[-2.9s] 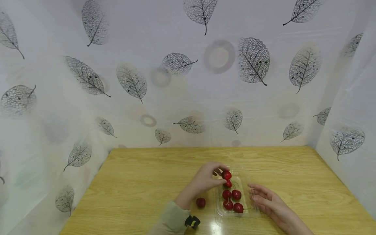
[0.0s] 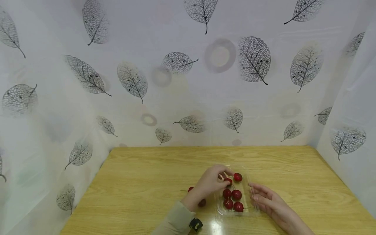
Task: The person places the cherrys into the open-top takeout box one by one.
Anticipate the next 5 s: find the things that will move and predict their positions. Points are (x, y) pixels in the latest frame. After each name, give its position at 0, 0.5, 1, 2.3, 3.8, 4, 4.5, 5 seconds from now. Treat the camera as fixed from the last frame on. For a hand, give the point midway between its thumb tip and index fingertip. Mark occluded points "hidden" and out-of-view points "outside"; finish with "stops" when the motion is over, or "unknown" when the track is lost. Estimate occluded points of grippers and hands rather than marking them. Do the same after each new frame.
left hand: (231, 179) (222, 178) (214, 178) (195, 178) (193, 192) stops

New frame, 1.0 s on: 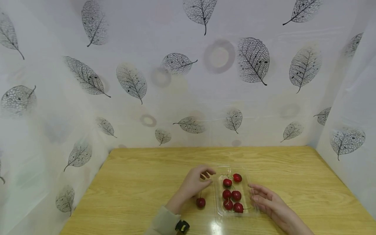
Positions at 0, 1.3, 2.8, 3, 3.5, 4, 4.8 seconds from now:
red cherry: (191, 192) (191, 192) (191, 192) (191, 192) (191, 191) (191, 190) (195, 185)
left hand: (214, 178) (195, 179) (193, 193) (193, 194) (192, 193) (192, 192) (195, 187)

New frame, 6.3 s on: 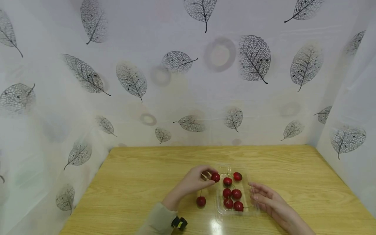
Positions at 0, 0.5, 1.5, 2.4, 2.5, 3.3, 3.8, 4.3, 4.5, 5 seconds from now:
red cherry: (216, 177) (225, 177) (236, 184) (236, 185) (236, 185) (235, 182) stops
left hand: (216, 179) (226, 180) (237, 187) (237, 188) (237, 186) (231, 184) (224, 187) (215, 184) (212, 184) (206, 187)

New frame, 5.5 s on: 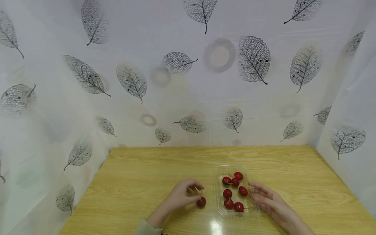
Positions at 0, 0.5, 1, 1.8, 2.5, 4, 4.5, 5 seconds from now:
red cherry: (201, 202) (201, 202) (201, 201) (200, 200) (200, 196) (226, 187) (234, 188) (238, 193)
left hand: (202, 195) (200, 199) (200, 203) (200, 204) (201, 200) (227, 189) (236, 191) (239, 196)

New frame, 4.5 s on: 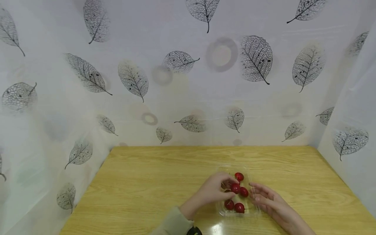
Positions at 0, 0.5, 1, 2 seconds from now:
red cherry: (235, 188) (238, 193) (239, 195) (236, 198)
left hand: (236, 191) (240, 196) stops

